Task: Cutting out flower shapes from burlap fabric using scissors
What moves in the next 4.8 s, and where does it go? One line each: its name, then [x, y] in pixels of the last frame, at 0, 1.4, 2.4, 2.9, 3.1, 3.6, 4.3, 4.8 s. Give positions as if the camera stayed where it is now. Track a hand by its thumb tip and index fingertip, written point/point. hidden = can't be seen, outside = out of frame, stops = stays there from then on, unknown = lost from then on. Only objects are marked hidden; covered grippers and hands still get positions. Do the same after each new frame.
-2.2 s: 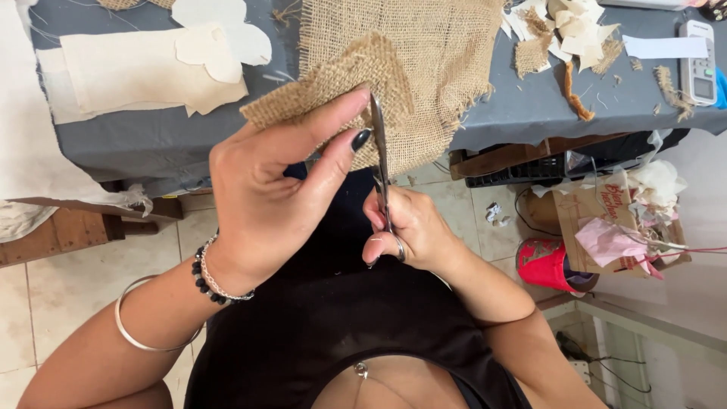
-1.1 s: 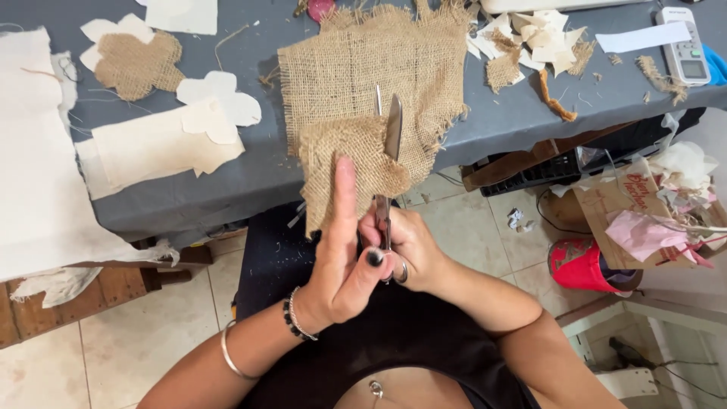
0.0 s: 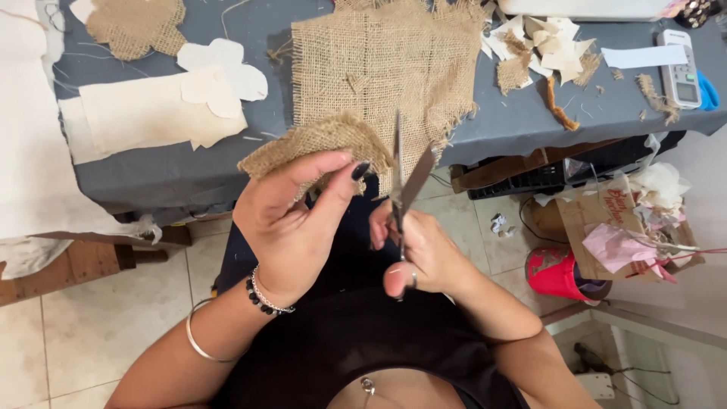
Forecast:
small burlap flower cutout: [324, 148] [304, 143] [324, 157] [320, 148] [315, 149] [335, 166] stops
metal scissors: [400, 202] [389, 213] [388, 222] [387, 217] [383, 218] [390, 201] [393, 187] [405, 198]
left hand: [349, 166]/[343, 162] [335, 175]/[336, 163] [346, 195]/[350, 180] [338, 186]/[342, 180] [335, 190]/[336, 186] [360, 197]/[367, 179] [371, 186]/[364, 168] [353, 189]/[362, 174]
right hand: [399, 283]/[381, 240] [383, 285]/[395, 255] [391, 295]/[380, 251] [385, 289]/[392, 255] [381, 289]/[392, 254] [393, 285]/[381, 250] [378, 269]/[385, 241] [389, 271]/[402, 240]

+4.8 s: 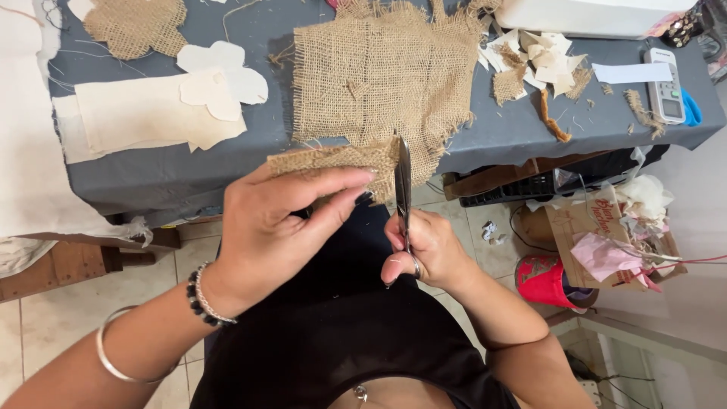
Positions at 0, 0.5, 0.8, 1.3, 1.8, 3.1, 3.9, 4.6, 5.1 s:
small burlap flower cutout: [341, 165] [349, 169] [348, 170] [334, 165] [325, 164] [350, 187] [357, 212] [377, 186] [365, 174]
metal scissors: [404, 202] [404, 206] [404, 208] [393, 217] [393, 221] [391, 208] [445, 176] [480, 165] [487, 187]
left hand: [357, 192]/[366, 178] [361, 204]/[381, 187] [355, 208]/[376, 189] [328, 207]/[354, 201] [306, 193]/[324, 222] [358, 222]/[378, 209] [352, 246]/[364, 246] [355, 245]/[365, 224] [364, 202]/[374, 178]
right hand: [389, 275]/[401, 244] [405, 293]/[394, 246] [402, 285]/[400, 249] [401, 293]/[410, 256] [400, 294]/[413, 257] [390, 283]/[392, 254] [421, 257]/[395, 223] [402, 198]/[411, 191] [408, 206]/[419, 205]

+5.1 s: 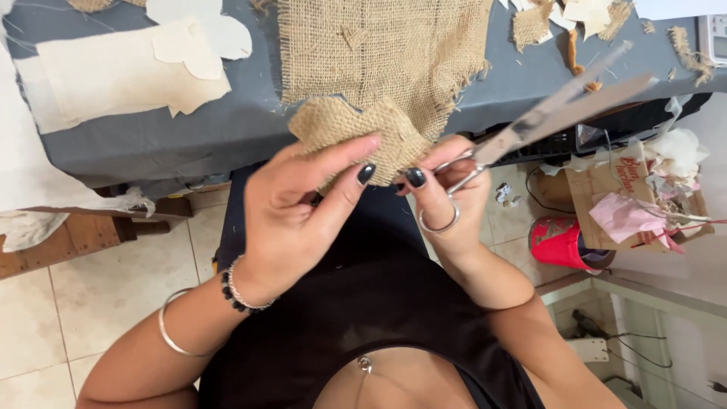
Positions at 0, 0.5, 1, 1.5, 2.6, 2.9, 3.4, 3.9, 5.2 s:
small burlap flower cutout: [361, 136] [336, 117] [329, 117] [326, 118] [337, 122] [357, 134] [350, 132] [339, 132] [325, 128]
metal scissors: [500, 148] [384, 197] [382, 183] [377, 183] [384, 178] [389, 158] [385, 152] [389, 158] [392, 171]
left hand: [360, 169]/[369, 141] [347, 155]/[357, 126] [343, 151]/[350, 113] [327, 151]/[343, 101] [346, 155]/[347, 110] [357, 180]/[349, 118] [360, 188]/[333, 119] [337, 171]/[331, 123] [322, 151]/[334, 130]
right hand: [410, 171]/[423, 170] [389, 283]/[370, 233] [372, 263]/[380, 226] [373, 256]/[391, 222] [380, 255]/[373, 217] [388, 248]/[374, 212] [377, 241]/[379, 211] [373, 246]/[388, 215] [384, 252]/[398, 221]

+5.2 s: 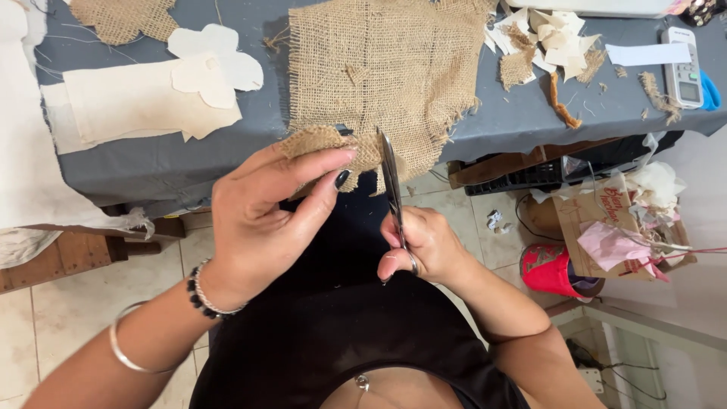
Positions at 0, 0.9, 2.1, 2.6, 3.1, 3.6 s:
small burlap flower cutout: [335, 153] [341, 163] [334, 172] [328, 193] outside outside
metal scissors: [393, 195] [392, 203] [449, 141] [428, 131] [562, 60] outside
left hand: [332, 175]/[345, 155] [332, 185]/[360, 181] [333, 199]/[309, 96] [295, 181]/[317, 173] outside outside
right hand: [385, 272]/[398, 243] [391, 279]/[397, 246] [375, 185]/[385, 183] [359, 183]/[370, 182] [581, 81]/[534, 82] outside

